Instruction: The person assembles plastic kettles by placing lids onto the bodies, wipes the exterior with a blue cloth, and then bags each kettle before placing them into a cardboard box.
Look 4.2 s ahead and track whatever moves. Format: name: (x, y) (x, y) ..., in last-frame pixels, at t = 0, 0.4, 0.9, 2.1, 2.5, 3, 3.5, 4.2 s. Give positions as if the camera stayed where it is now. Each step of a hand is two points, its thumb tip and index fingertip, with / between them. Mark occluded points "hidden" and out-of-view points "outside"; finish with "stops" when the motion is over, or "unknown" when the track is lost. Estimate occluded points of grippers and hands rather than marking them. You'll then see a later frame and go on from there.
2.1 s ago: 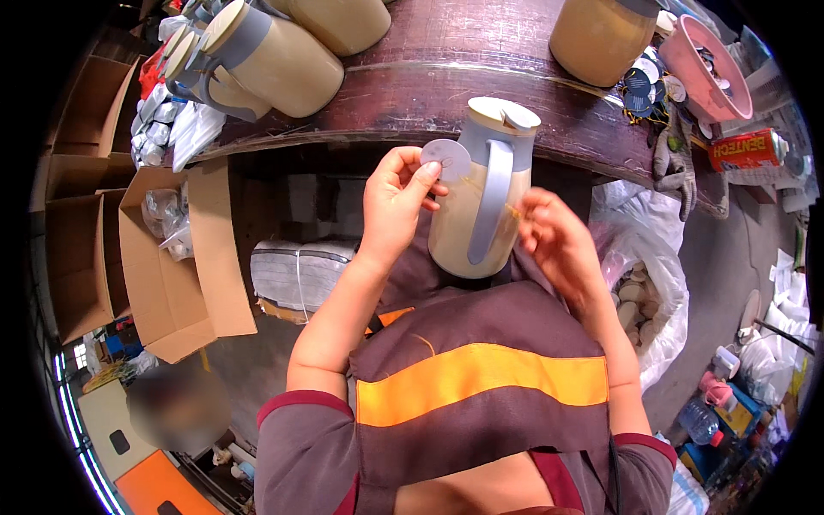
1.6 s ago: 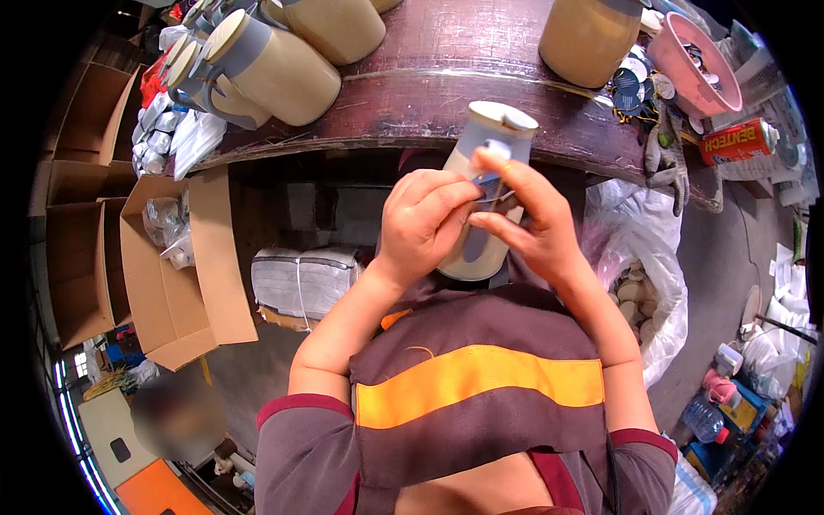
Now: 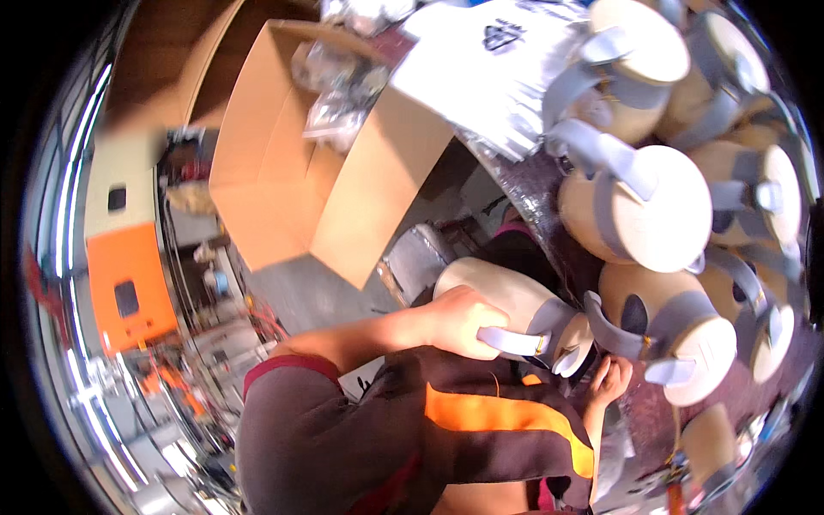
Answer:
beige kettle with grey handle: (515, 315) (514, 299) (450, 270) (371, 215) (373, 207) (382, 214) (391, 217) (418, 229)
round blue hang tag with gold string: (521, 335) (496, 317) (452, 285) (314, 217) (313, 203) (317, 208) (326, 207) (347, 215)
clear plastic bag: (483, 71) (483, 71) (483, 71) (483, 71) (455, 65) (456, 75) (453, 75) (439, 70)
left hand: (491, 350)/(490, 334) (475, 318)/(475, 301) (445, 224)/(457, 216) (378, 154)/(395, 159) (374, 144)/(391, 148) (379, 146)/(397, 150) (387, 145)/(405, 148) (427, 89)/(441, 94)
right hand: (608, 360)/(608, 361) (572, 347)/(575, 332) (525, 272)/(497, 242) (476, 73)/(491, 79) (456, 118)/(462, 111) (473, 139)/(478, 141) (459, 115)/(471, 111) (467, 117)/(476, 113)

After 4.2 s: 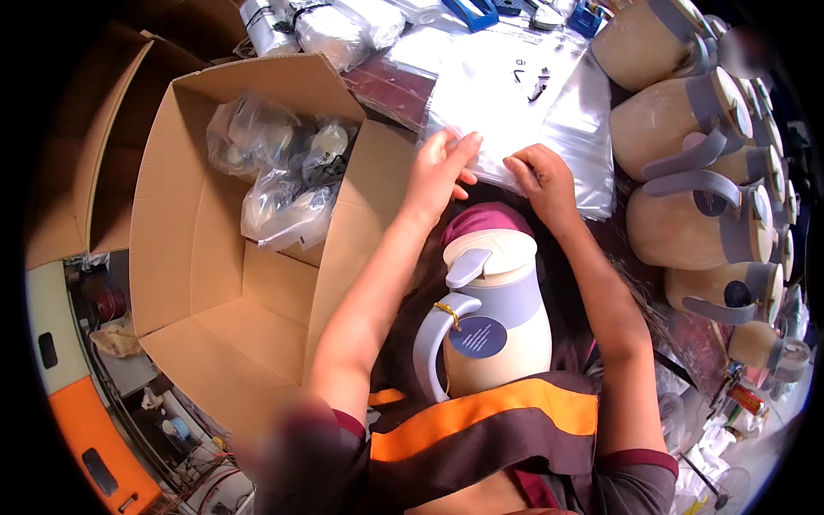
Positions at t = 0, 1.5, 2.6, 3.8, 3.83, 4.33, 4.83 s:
beige kettle with grey handle: (496, 315) (496, 315) (196, 244) (227, 203) stops
beige kettle with grey handle: (695, 221) (695, 221) hidden (622, 306) (591, 316) (454, 353) (503, 348)
round blue hang tag with gold string: (478, 337) (478, 337) (159, 247) hidden hidden hidden hidden
clear plastic bag: (509, 109) (505, 143) (181, 228) (213, 205) stops
left hand: (471, 137)/(466, 142) (455, 144)/(465, 148) (176, 238)/(184, 241) (479, 204)/(506, 194) (491, 206)/(522, 197) (485, 284)/(512, 295) (539, 263)/(547, 254)
right hand: (508, 167)/(514, 161) (592, 166)/(574, 165) (523, 356)/(517, 345) (692, 318)/(720, 268) (667, 332)/(690, 274) (506, 150)/(511, 152) (510, 163)/(514, 164)

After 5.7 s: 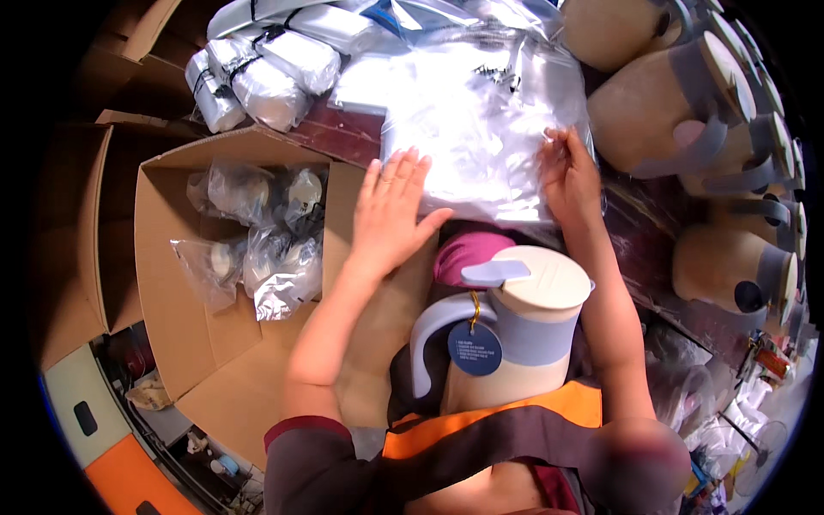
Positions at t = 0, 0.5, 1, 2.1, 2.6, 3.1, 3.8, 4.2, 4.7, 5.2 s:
beige kettle with grey handle: (518, 335) (518, 335) (518, 335) (296, 358) (276, 294) (286, 326) stops
beige kettle with grey handle: (667, 109) (667, 109) (667, 109) (667, 109) (667, 109) (449, 344) (506, 343) stops
clear plastic bag: (487, 129) (487, 125) (506, 141) (276, 340) (274, 297) (283, 329) stops
clear plastic bag: hidden hidden hidden (486, 132) (486, 132) (486, 132) (479, 129) (480, 142) (495, 165) (444, 313)
left hand: (452, 207)/(430, 155) (446, 209)/(422, 155) (443, 150)/(463, 137) (244, 359)/(249, 352) (306, 282)/(316, 281) (370, 275)/(442, 265) (490, 205)/(471, 183) (471, 209)/(445, 167) (428, 185)/(440, 187) (402, 397)/(412, 384)
right hand: (566, 133)/(549, 134) (545, 109)/(539, 104) (579, 161)/(557, 171) (527, 383)/(520, 363) (670, 161)/(672, 139) (506, 444)/(503, 421) (496, 174)/(486, 176) (551, 139)/(529, 140) (583, 188)/(575, 191) (530, 430)/(525, 431)

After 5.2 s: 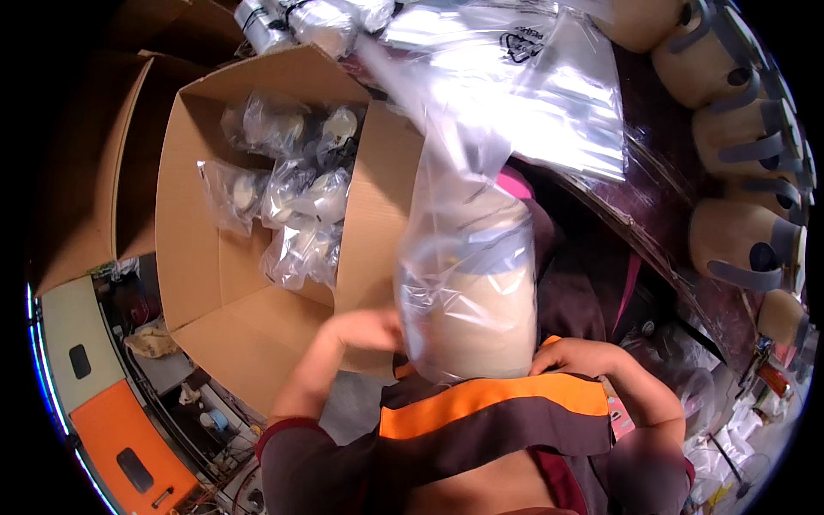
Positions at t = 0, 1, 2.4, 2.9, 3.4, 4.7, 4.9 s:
beige kettle with grey handle: (474, 290) (302, 233) (300, 253) stops
beige kettle with grey handle: (744, 245) (744, 245) (461, 284) (502, 290) stops
clear plastic bag: (463, 245) (295, 231) (295, 250) stops
clear plastic bag: (521, 97) (521, 97) (521, 97) (503, 78) (490, 68) (528, 68) (539, 76)
left hand: (410, 325)/(423, 314) (292, 202)/(298, 198) (388, 177)/(474, 184) (481, 151)/(492, 158) (400, 87)/(410, 93) (543, 112)/(499, 60) (534, 122)/(487, 61)
right hand: (538, 383)/(532, 385) (759, 287)/(776, 290) (491, 330)/(502, 319) (483, 116)/(487, 115) (490, 126)/(492, 124) (578, 95)/(564, 96) (613, 88)/(603, 92)

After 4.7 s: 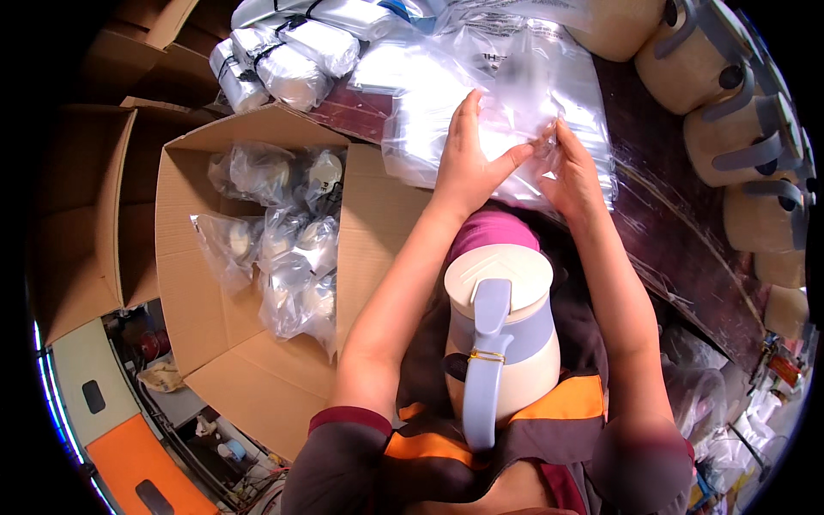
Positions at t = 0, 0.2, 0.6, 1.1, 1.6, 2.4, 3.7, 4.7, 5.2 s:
beige kettle with grey handle: (502, 335) (502, 335) (502, 335) (502, 335) (397, 330) (248, 297) (245, 304) stops
beige kettle with grey handle: (738, 139) (738, 139) (738, 139) (738, 139) (738, 139) (738, 139) (453, 319) (492, 344) (390, 410)
clear plastic bag: (502, 103) (514, 111) (503, 122) (461, 252) (378, 314) (240, 302) stops
clear plastic bag: hidden hidden hidden hidden hidden (387, 62) (367, 111) (484, 265) (363, 395)
left hand: (524, 147)/(473, 92) (516, 155)/(461, 93) (472, 129)/(443, 78) (428, 386)/(430, 371) (309, 311)/(316, 303) (243, 263)/(244, 263) (385, 213)/(414, 221) (422, 396)/(426, 386) (322, 380)/(335, 355)
right hand: (561, 121)/(546, 124) (597, 111)/(587, 117) (573, 155)/(549, 163) (566, 353)/(561, 356) (519, 403)/(511, 395) (759, 152)/(766, 148) (411, 117)/(421, 111) (562, 384)/(555, 383) (508, 419)/(494, 408)

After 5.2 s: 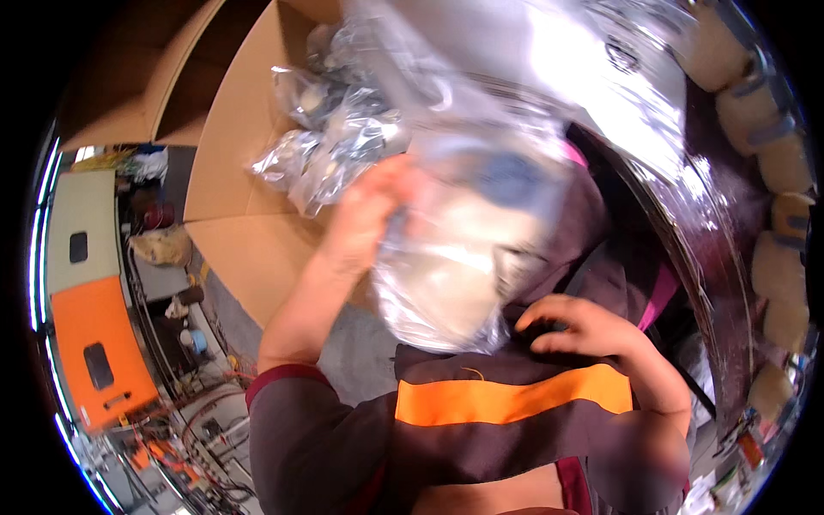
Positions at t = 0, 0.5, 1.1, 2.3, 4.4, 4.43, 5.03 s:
beige kettle with grey handle: (463, 245) (320, 243) (338, 230) stops
beige kettle with grey handle: (781, 270) (781, 270) (783, 241) (554, 247) (572, 271) (568, 267) (298, 173)
clear plastic bag: (457, 200) (305, 245) (324, 228) stops
clear plastic bag: (618, 84) (618, 84) (618, 84) (606, 75) (601, 237) (598, 234) (264, 174)
left hand: (392, 198)/(413, 185) (336, 236)/(341, 236) (446, 187)/(450, 187) (576, 136)/(592, 163) (567, 248)/(570, 199) (581, 251)/(581, 194) (298, 172)/(299, 181)
right hand: (540, 342)/(528, 326) (760, 291)/(776, 283) unknown

